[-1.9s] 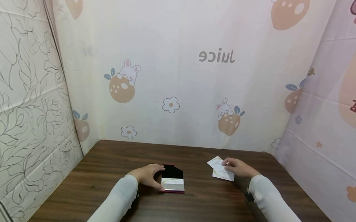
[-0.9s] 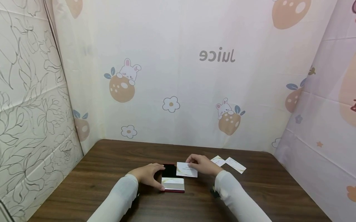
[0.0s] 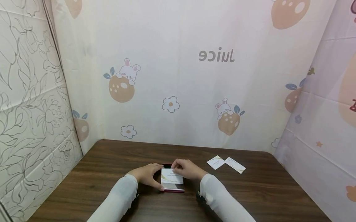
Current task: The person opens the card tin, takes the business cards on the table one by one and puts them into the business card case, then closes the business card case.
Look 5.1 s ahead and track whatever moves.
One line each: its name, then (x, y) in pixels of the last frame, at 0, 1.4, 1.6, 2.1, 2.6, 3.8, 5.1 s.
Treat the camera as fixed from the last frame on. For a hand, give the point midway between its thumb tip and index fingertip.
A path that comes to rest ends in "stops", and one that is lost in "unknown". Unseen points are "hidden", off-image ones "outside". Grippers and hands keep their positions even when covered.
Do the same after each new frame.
right hand: (178, 171) (179, 181) (179, 180) (182, 181) (191, 176) (242, 165) (243, 169)

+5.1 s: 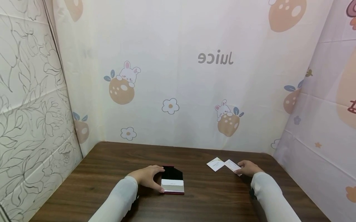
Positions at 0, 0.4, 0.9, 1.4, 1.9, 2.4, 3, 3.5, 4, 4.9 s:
white business card: (233, 166) (234, 166) (234, 166) (234, 166) (226, 164) (206, 165) (179, 170) (172, 175) (172, 179) (172, 183)
right hand: (243, 170) (243, 169) (245, 168) (246, 165) (238, 164) (216, 163) (187, 167) (180, 171) (180, 178) (180, 183)

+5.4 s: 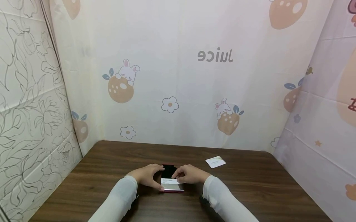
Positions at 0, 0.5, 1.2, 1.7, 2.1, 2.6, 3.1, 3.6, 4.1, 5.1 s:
white business card: (216, 162) (216, 162) (212, 164) (218, 167) (218, 168) (218, 168) (215, 167) (213, 167) (214, 165) (199, 164)
right hand: (180, 181) (191, 169) (216, 157) (223, 164) (227, 170) (227, 172) (226, 174) (225, 170) (225, 166) (209, 161)

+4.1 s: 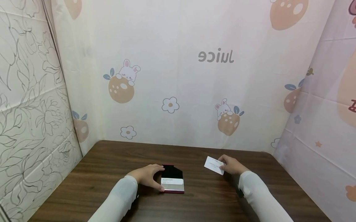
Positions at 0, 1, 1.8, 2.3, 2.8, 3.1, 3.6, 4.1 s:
white business card: (214, 165) (199, 164) (172, 174) (172, 177) (172, 181) stops
right hand: (226, 166) (209, 162) (182, 171) (181, 175) (181, 182) (181, 182) (185, 182) (188, 187)

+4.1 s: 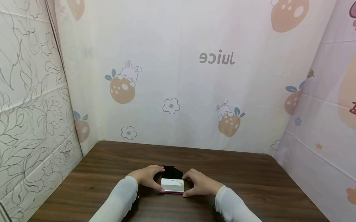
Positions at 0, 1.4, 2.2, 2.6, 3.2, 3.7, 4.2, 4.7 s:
left hand: (170, 181) (173, 170) (173, 167) (173, 170) (172, 183) (173, 189) (173, 190) (170, 188)

